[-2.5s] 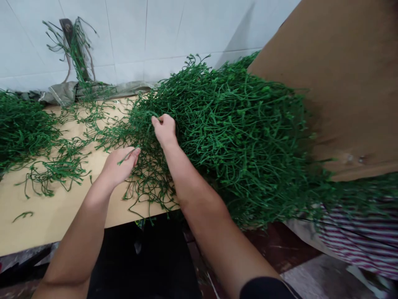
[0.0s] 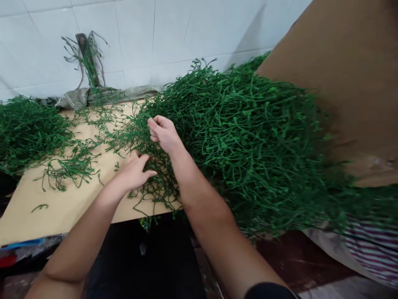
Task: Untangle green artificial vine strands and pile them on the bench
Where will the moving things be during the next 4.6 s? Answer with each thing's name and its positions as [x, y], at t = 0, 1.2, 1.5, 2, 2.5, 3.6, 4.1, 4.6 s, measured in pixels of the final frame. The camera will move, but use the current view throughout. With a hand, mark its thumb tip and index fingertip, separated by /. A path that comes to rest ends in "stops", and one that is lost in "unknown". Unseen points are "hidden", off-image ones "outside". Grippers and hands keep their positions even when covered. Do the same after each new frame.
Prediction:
small tangle of green vine strands: hidden [131, 138] [132, 140] [125, 144] [125, 139] [141, 144] [105, 131] [149, 144]
left hand: [154, 171]/[148, 166] [128, 132]/[132, 131] [128, 133]/[132, 131] [119, 133]/[121, 135] unknown
right hand: [146, 117]/[156, 126] [128, 146]/[136, 140] [134, 145]/[138, 140] [121, 153]/[133, 151] [132, 150]/[136, 159] [153, 142]/[154, 145] [164, 146]/[170, 159] [159, 144]/[164, 154]

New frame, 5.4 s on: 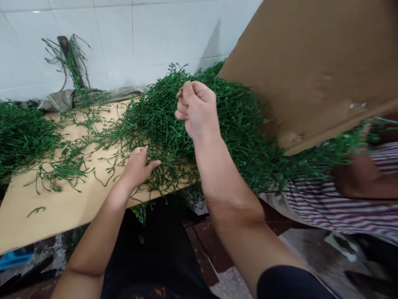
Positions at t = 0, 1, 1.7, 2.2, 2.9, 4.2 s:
small tangle of green vine strands: hidden [147, 118] [110, 124] [126, 126] [121, 128] [125, 138]
left hand: [157, 160]/[150, 153] [137, 95]/[158, 98] [90, 95]/[111, 108] [121, 106]/[128, 122] [117, 110]/[123, 124] [113, 114]/[122, 127]

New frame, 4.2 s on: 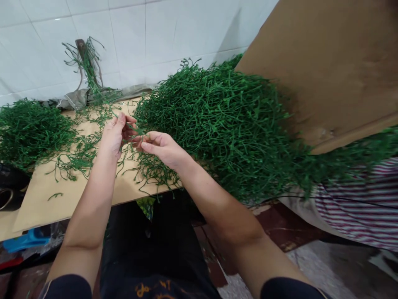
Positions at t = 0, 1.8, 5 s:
left hand: [124, 109]/[132, 122] [59, 240]/[62, 247] [133, 120]/[145, 120]
right hand: [139, 146]/[143, 146] [142, 133]/[137, 127] [151, 123]/[152, 137]

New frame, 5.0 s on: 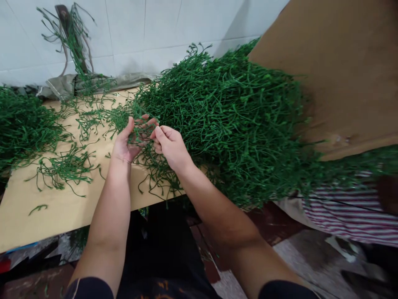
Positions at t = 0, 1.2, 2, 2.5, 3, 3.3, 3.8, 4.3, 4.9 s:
small tangle of green vine strands: [140, 133] [126, 133] [117, 139] [141, 133] [124, 136] [136, 131] [155, 127] [139, 123] [157, 130]
left hand: [130, 117]/[145, 118] [117, 122]/[118, 123] [119, 122]/[117, 125] [137, 117]/[142, 117] [121, 123]/[120, 125] [134, 118]/[135, 122] [167, 131]/[161, 124] [151, 123]/[146, 120] [168, 133]/[164, 130]
right hand: [154, 123]/[154, 139] [158, 144]/[160, 158] [142, 171]/[152, 180] [146, 135]/[151, 145] [144, 172]/[155, 182] [172, 139]/[179, 152] [167, 142]/[172, 152] [182, 137]/[186, 150] [164, 138]/[166, 130]

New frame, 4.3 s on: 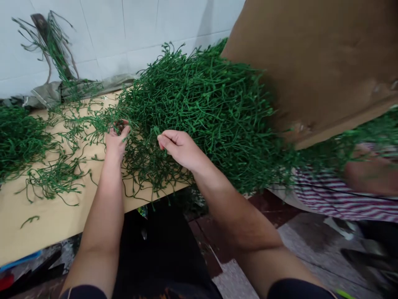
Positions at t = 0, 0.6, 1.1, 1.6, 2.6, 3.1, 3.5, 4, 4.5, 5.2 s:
small tangle of green vine strands: [120, 127] [137, 132] [124, 134] hidden [127, 135] [125, 138] [124, 140] [129, 132] [120, 137] [134, 131]
left hand: [131, 126]/[126, 123] [146, 134]/[143, 132] [125, 123]/[123, 130] unknown
right hand: [157, 137]/[163, 150] [143, 140]/[146, 132] [152, 139]/[151, 149] [158, 132]/[155, 142] [136, 126]/[132, 127] [120, 160]/[121, 166] [143, 124]/[143, 112] [132, 134]/[138, 140] [152, 141]/[151, 136] [141, 128]/[139, 130]

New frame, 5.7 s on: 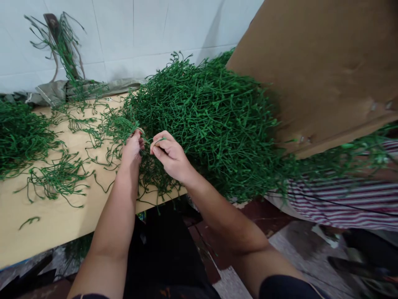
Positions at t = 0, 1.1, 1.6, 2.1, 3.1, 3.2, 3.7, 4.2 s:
small tangle of green vine strands: [139, 135] [142, 136] [144, 135] [148, 141] [120, 139] [129, 139] [142, 133] [128, 140]
left hand: [140, 126]/[140, 134] [148, 129]/[147, 135] [154, 136]/[153, 135] [159, 148]/[158, 144] [119, 129]/[123, 132] [124, 126]/[125, 131] [147, 130]/[144, 135] [126, 129]/[126, 134]
right hand: [152, 148]/[152, 158] [157, 148]/[162, 160] [173, 137]/[171, 117] [146, 137]/[148, 137] [148, 168]/[145, 174] [152, 151]/[148, 155] [152, 130]/[150, 134] [160, 132]/[157, 142]

